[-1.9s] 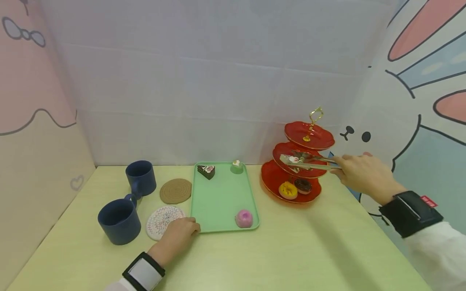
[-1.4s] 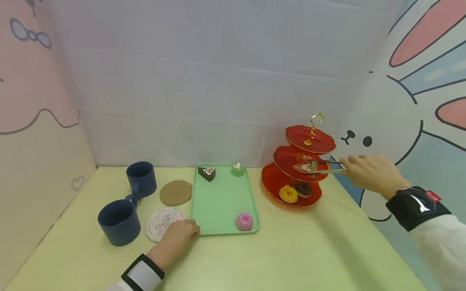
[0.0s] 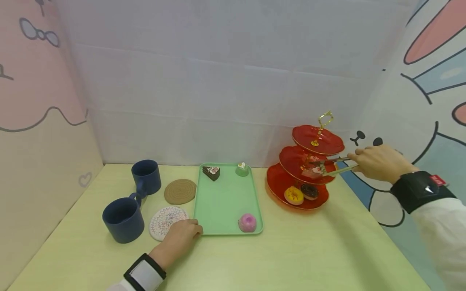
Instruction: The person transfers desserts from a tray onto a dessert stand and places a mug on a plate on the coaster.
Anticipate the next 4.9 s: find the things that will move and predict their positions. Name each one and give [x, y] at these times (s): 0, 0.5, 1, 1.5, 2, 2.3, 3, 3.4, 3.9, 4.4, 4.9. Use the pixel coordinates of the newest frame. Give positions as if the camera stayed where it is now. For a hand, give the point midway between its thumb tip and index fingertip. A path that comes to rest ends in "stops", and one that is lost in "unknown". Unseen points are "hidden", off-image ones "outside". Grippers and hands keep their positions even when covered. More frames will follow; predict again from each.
metal serving tongs: [336, 167] [339, 167] [346, 169] [325, 180] [289, 181] [270, 177] [244, 175] [235, 175] [228, 174] [228, 173] [246, 165]
chocolate cake slice: [212, 172] [212, 172] [212, 172] [212, 172] [212, 172] [212, 172] [212, 172] [212, 172] [212, 172] [212, 172] [228, 161]
right hand: [353, 169] [356, 168] [365, 175] [342, 188] [301, 188] [283, 187] [255, 183] [246, 183] [239, 181] [240, 180] [259, 177]

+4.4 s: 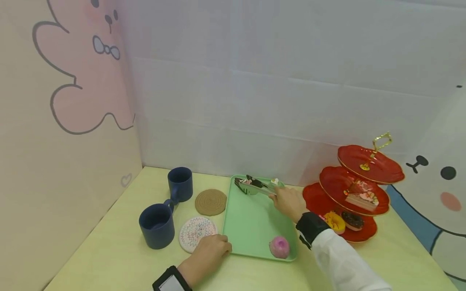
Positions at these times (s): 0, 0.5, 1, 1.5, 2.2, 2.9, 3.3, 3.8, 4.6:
metal serving tongs: [261, 188] [281, 181] [312, 180] [344, 186] [360, 192] [354, 191] stops
chocolate cake slice: [244, 184] [262, 175] [290, 172] [321, 173] [341, 180] [339, 181] [340, 183] stops
right hand: [273, 196] [295, 196] [330, 200] [364, 206] [380, 214] [365, 212] [366, 215] [369, 215] [373, 212]

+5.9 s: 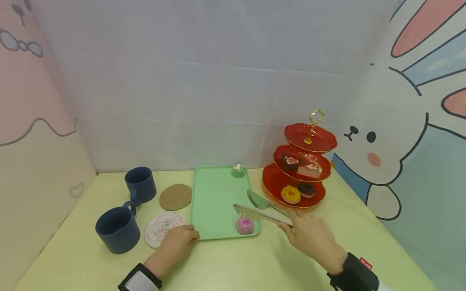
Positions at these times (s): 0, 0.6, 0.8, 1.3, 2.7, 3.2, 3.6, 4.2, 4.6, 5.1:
metal serving tongs: [267, 213] [267, 225] [266, 225] [264, 223] [280, 204] [304, 177] [333, 148] [349, 136] [342, 138] [340, 141]
round pink dessert: [245, 225] [245, 225] [245, 225] [246, 223] [260, 201] [282, 172] [310, 141] [327, 131] [321, 138] [320, 142]
right hand: [282, 221] [281, 233] [280, 233] [276, 230] [293, 215] [322, 188] [351, 159] [367, 145] [359, 146] [358, 151]

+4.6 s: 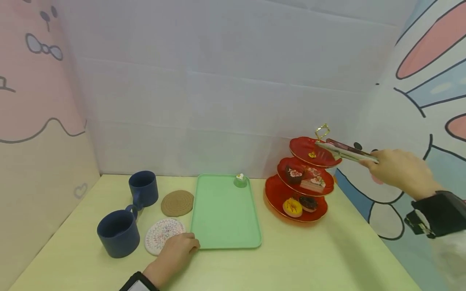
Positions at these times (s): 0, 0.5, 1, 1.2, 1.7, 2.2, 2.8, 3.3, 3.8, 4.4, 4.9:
metal serving tongs: [347, 153] [345, 155] [345, 155] [345, 155] [355, 153] [363, 157] [311, 187] [275, 184] [260, 181] [252, 182] [250, 182]
right hand: [363, 161] [362, 166] [362, 166] [364, 165] [371, 165] [380, 177] [325, 202] [286, 201] [269, 195] [260, 193] [259, 192]

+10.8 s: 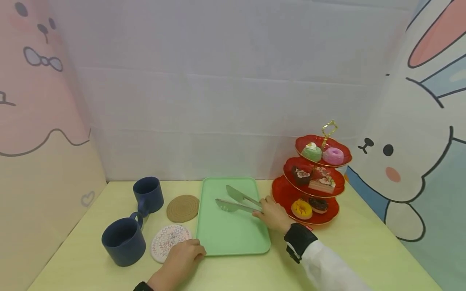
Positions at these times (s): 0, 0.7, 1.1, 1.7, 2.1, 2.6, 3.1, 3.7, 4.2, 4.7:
white speckled coaster: [171, 243] [171, 243] [171, 243] [171, 243] [173, 253] outside [297, 279] [336, 247] [339, 243] [342, 246]
left hand: [204, 257] [204, 257] [203, 255] [171, 252] [170, 263] outside [285, 282] [321, 261] [303, 264] [139, 230]
right hand: [256, 212] [251, 211] [245, 204] [180, 250] [181, 260] outside outside [336, 260] [337, 256] [274, 247]

